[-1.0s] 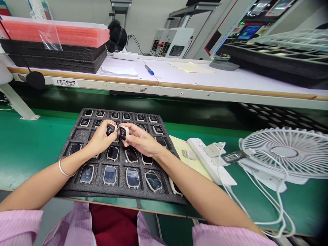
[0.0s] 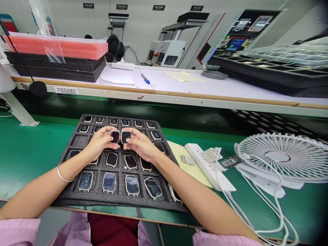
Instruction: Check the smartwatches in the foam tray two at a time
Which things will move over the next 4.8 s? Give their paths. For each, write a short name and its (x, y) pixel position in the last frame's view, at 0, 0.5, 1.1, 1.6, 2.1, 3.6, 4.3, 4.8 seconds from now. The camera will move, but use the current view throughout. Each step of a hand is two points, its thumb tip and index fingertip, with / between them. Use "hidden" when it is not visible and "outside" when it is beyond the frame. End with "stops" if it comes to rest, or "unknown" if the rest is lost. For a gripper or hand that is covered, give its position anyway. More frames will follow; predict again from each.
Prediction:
silver smartwatch: (115, 137) (108, 133) (107, 135) stops
silver smartwatch: (126, 137) (122, 137) (121, 139) stops
right hand: (125, 141)/(123, 131) (124, 138)/(120, 128) (123, 142)/(117, 132) stops

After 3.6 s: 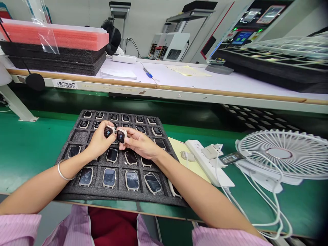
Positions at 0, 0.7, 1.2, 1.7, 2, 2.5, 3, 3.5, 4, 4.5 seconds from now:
silver smartwatch: (108, 132) (109, 132) (109, 132) (109, 132) (110, 132) (109, 130) (113, 130) (115, 131) stops
silver smartwatch: (121, 136) (122, 136) (122, 136) (122, 137) (121, 137) (122, 135) (126, 131) stops
left hand: (115, 135)/(112, 127) (116, 135)/(113, 127) (116, 135)/(113, 127) (116, 135)/(114, 127) (116, 136)/(114, 128) (117, 133)/(114, 126) (112, 127)/(114, 121) (115, 135)/(115, 126) stops
right hand: (124, 140)/(118, 130) (125, 140)/(118, 130) (125, 140)/(118, 130) (125, 140)/(118, 130) (124, 141)/(118, 131) (125, 136)/(119, 128) (127, 132)/(124, 125) (126, 136)/(124, 127) stops

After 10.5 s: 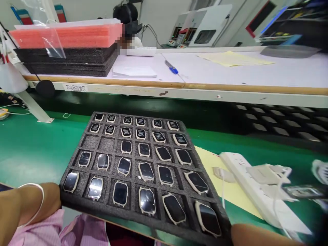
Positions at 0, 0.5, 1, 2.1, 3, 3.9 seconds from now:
silver smartwatch: hidden hidden (107, 133) (130, 136) (131, 137) (130, 88)
silver smartwatch: hidden hidden (191, 132) (144, 138) (145, 139) (153, 90)

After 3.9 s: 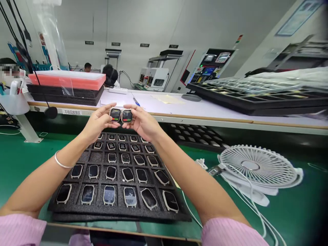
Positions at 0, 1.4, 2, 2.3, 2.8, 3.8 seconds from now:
silver smartwatch: (115, 114) (116, 118) (113, 140) stops
silver smartwatch: (127, 115) (129, 118) (122, 141) (123, 141) stops
left hand: (113, 119)/(117, 104) (121, 125)/(118, 108) (118, 144)/(115, 135) (117, 145)/(115, 135) (116, 144)/(115, 136) (113, 144)/(113, 137)
right hand: (128, 110)/(124, 108) (128, 126)/(126, 111) (123, 144)/(121, 136) (123, 145)/(121, 136) (123, 146)/(121, 137) (125, 149)/(123, 139)

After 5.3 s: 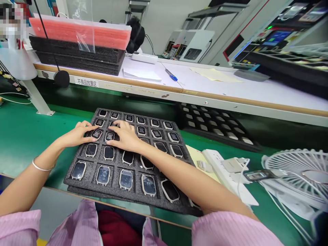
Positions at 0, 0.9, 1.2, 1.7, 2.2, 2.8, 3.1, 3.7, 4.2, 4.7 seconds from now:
silver smartwatch: hidden (141, 128) (128, 124) (129, 128) stops
left hand: (96, 140)/(98, 126) (141, 131)/(137, 128) (136, 126)/(132, 123) (133, 132)/(133, 124) (135, 132)/(134, 123) stops
right hand: (109, 141)/(109, 127) (140, 137)/(144, 135) (142, 130)/(138, 126) (145, 135)/(138, 126) (147, 136)/(138, 126) (149, 137)/(139, 127) stops

